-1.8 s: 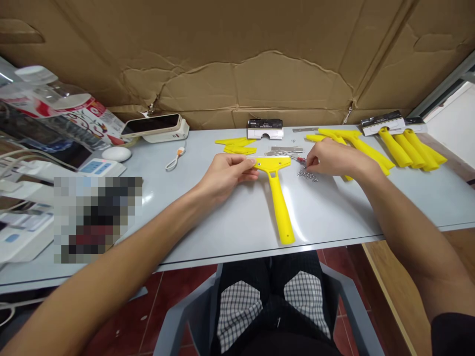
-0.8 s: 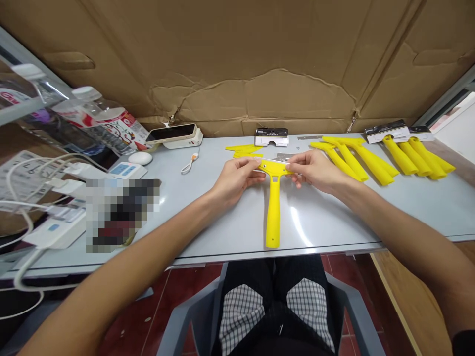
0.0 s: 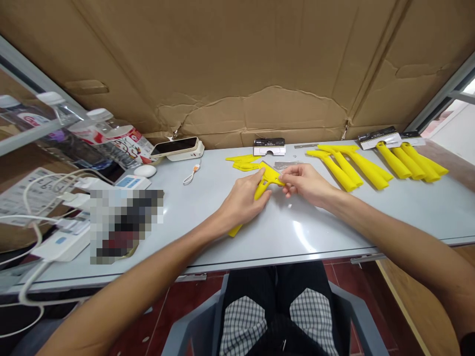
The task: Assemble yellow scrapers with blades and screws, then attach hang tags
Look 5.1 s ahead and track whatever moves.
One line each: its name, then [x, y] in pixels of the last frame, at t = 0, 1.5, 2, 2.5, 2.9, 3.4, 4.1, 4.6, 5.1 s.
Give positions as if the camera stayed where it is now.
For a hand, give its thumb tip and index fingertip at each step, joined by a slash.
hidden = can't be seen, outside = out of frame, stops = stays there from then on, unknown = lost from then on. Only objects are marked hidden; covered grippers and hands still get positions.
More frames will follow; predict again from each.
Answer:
small metal screw: hidden hidden hidden hidden [294, 190] [288, 186] [288, 181] [282, 178] [280, 180]
left hand: [271, 192]/[274, 178] [271, 188]/[262, 190] [270, 192]/[262, 195] [271, 194]/[264, 194] [272, 194]/[263, 194] [271, 192]/[260, 194] [271, 193]/[262, 193] stops
right hand: [277, 178]/[281, 182] [319, 185]/[313, 190] [316, 185]/[315, 190] [308, 184]/[317, 185] [302, 191]/[302, 196] [294, 189]/[293, 193] [293, 181]/[292, 184] [286, 179]/[287, 182] [283, 180]/[285, 183]

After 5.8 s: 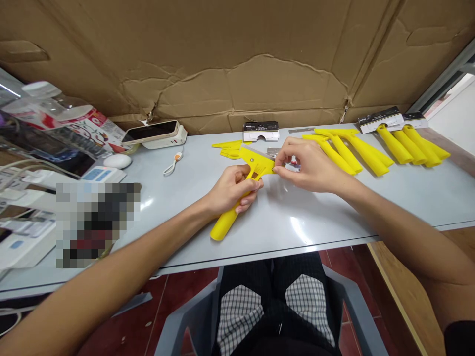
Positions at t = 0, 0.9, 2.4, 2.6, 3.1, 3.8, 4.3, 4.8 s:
yellow scraper with blade: [243, 195] [238, 187] [240, 190] stops
clear screwdriver with red collar: [296, 164] [303, 164] [294, 156] [294, 156] [294, 154] [291, 155] [288, 153] [283, 153]
small metal screw: [273, 170] [264, 159] [262, 162] stops
left hand: [269, 190]/[257, 186] [256, 176]/[248, 175] [259, 178]/[251, 173] stops
right hand: [278, 168]/[279, 172] [301, 170]/[296, 166] [294, 157]/[286, 158] [294, 157]/[285, 159] [294, 157]/[284, 159] [294, 156]/[279, 157] [292, 157]/[291, 157] [283, 160]/[281, 160]

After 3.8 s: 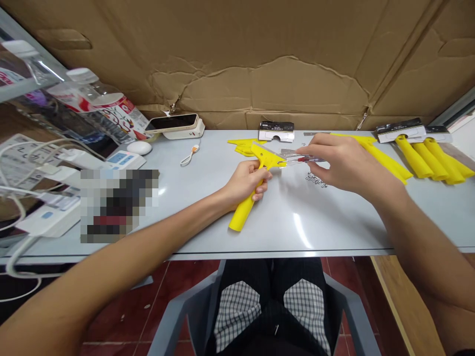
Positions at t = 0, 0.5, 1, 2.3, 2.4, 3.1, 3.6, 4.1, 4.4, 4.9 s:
yellow scraper with blade: [254, 189] [253, 188] [254, 188] [253, 188] [253, 188] [253, 187] [252, 187] [253, 189] [253, 188] [237, 165]
clear screwdriver with red collar: [308, 158] [307, 156] [303, 155] [302, 154] [303, 155] [302, 158] [305, 156] [295, 171] [304, 162] [290, 165]
small metal screw: [278, 163] [279, 164] [279, 164] [278, 163] [278, 163] [277, 162] [278, 162] [279, 163] [278, 163] [258, 137]
left hand: [273, 178]/[267, 174] [272, 177]/[267, 174] [273, 178]/[268, 174] [272, 177]/[267, 173] [272, 178]/[267, 173] [272, 177]/[265, 173] [271, 176]/[266, 172] [272, 176]/[269, 174] [275, 178]/[268, 174] [256, 155]/[246, 153]
right hand: [310, 160]/[295, 159] [310, 160]/[309, 160] [301, 162]/[300, 161] [304, 156]/[305, 154] [302, 157]/[304, 154] [301, 161]/[302, 159] [304, 163]/[303, 161] [299, 165]/[302, 171] [299, 164]/[297, 166] [296, 169]/[282, 166]

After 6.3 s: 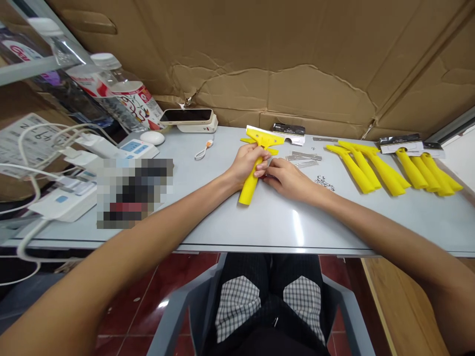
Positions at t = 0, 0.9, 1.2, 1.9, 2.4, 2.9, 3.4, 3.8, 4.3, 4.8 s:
yellow scraper with blade: [255, 167] [264, 172] [266, 174] [268, 177] [269, 178] [269, 178] [269, 179] [270, 181] [272, 184] [272, 187]
clear screwdriver with red collar: [266, 175] [323, 151] [325, 156] [332, 154] [327, 158] [324, 160] [325, 166] stops
small metal screw: [275, 140] [288, 145] [290, 148] [293, 153] [294, 155] [293, 155] [293, 155] [294, 158] [296, 162] [295, 164]
left hand: [272, 154]/[264, 155] [280, 165]/[273, 159] [282, 167]/[274, 161] [285, 171]/[277, 165] [286, 173]/[278, 167] [285, 173]/[277, 167] [286, 173]/[277, 165] [288, 176]/[279, 166] [291, 179]/[283, 173] [292, 181]/[282, 174]
right hand: [263, 178]/[259, 178] [315, 148]/[321, 148] [318, 147]/[324, 153] [327, 147]/[333, 149] [319, 148]/[319, 153] [314, 161]/[317, 154] [316, 170]/[312, 169] [313, 174]/[313, 172] [320, 174]/[314, 181] [319, 174]/[322, 172]

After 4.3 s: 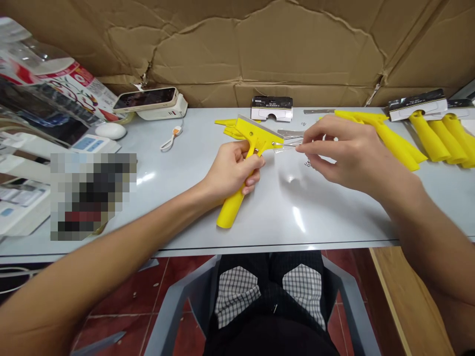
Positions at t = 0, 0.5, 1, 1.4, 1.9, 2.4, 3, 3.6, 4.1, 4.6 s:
clear screwdriver with red collar: [310, 146] [311, 147] [308, 139] [309, 137] [310, 143] [308, 143] [309, 137] [307, 139] [307, 138] [308, 142]
right hand: [306, 155]/[299, 165] [302, 156]/[305, 152] [310, 147]/[308, 148] [312, 138]/[309, 141] [323, 153]/[318, 142] [308, 145]/[310, 145] [316, 137]/[318, 134] [315, 144]/[315, 136] [321, 150]/[315, 135] [312, 151]/[313, 135]

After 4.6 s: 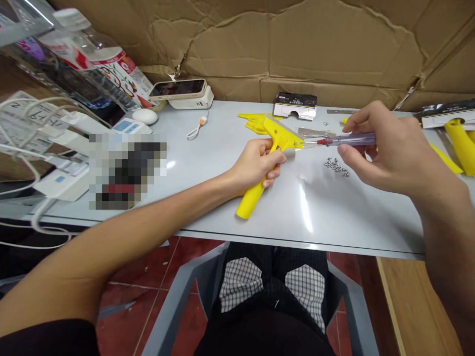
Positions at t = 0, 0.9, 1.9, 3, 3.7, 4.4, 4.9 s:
yellow scraper with blade: [266, 168] [265, 168] [265, 167] [266, 168] [264, 160] [264, 160] [269, 155]
clear screwdriver with red collar: [333, 141] [335, 141] [331, 139] [333, 142] [334, 146] [331, 151] [347, 137]
small metal screw: [294, 143] [295, 144] [294, 144] [295, 144] [293, 135] [293, 138] [293, 133]
left hand: [289, 160]/[282, 156] [287, 162]/[281, 157] [290, 161]/[279, 155] [289, 162]/[281, 156] [289, 159]/[276, 147] [288, 158]/[276, 149] [280, 136]/[285, 134]
right hand: [337, 151]/[340, 135] [342, 137]/[343, 144] [341, 145]/[337, 139] [333, 148]/[335, 143] [326, 147]/[327, 159] [321, 155]/[315, 153] [341, 143]/[339, 139]

